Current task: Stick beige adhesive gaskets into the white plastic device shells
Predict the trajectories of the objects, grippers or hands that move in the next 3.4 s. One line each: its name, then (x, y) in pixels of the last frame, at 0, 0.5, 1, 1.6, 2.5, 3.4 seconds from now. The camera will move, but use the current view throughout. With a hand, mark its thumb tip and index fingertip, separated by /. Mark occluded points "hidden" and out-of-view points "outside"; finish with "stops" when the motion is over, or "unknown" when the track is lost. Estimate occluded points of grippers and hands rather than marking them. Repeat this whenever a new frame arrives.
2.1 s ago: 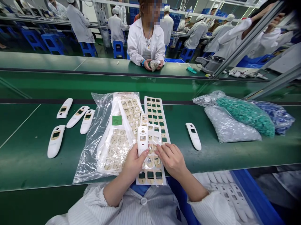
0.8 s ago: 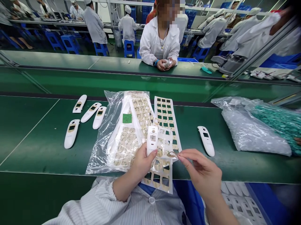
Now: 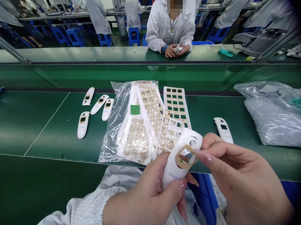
white plastic device shell: (181, 159) (183, 160) (183, 161) (184, 160) (187, 162) (193, 160)
beige adhesive gasket: (186, 157) (187, 159) (186, 160) (187, 160) (188, 160) (192, 162)
left hand: (190, 181)/(188, 165) (192, 186)/(189, 166) (192, 186)/(189, 169) (192, 185)/(189, 165) (192, 189)/(189, 169) (179, 184)/(186, 155)
right hand: (198, 155)/(202, 161) (199, 160)/(204, 164) (199, 160)/(203, 160) (200, 161)/(201, 160) (200, 162)/(200, 160) (193, 160)/(199, 160)

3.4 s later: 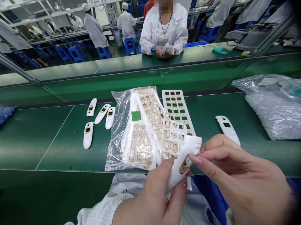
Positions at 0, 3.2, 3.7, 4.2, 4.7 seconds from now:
white plastic device shell: (184, 162) (89, 139) stops
white plastic device shell: hidden (129, 151) (154, 171) (153, 160) (163, 150)
beige adhesive gasket: (186, 164) (89, 133) stops
backing sheet of beige gaskets: (175, 141) (175, 141) (175, 141) (177, 155) (178, 149)
left hand: (182, 187)/(186, 158) (131, 149)/(131, 141) (158, 165)/(163, 161) (160, 153)/(161, 151) (173, 149)/(170, 142)

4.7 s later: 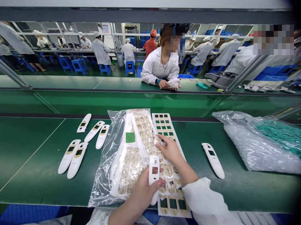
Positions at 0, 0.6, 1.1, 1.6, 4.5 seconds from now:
beige adhesive gasket: hidden (160, 144) (168, 142) (183, 153) (195, 178)
left hand: (164, 178)/(161, 169) (164, 177)/(161, 169) (163, 177)/(158, 167) (161, 172)/(156, 164) unknown
right hand: (157, 144)/(158, 134) (160, 142)/(160, 140) (173, 136)/(172, 136) (189, 155)/(193, 149) (200, 181)/(201, 185)

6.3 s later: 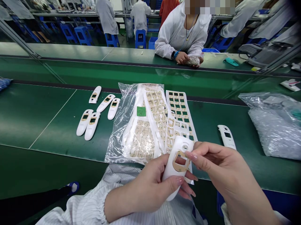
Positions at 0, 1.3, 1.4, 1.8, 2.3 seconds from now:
left hand: (189, 177)/(193, 173) (191, 180)/(194, 178) (191, 181)/(194, 177) (191, 180)/(193, 174) (192, 181)/(191, 166)

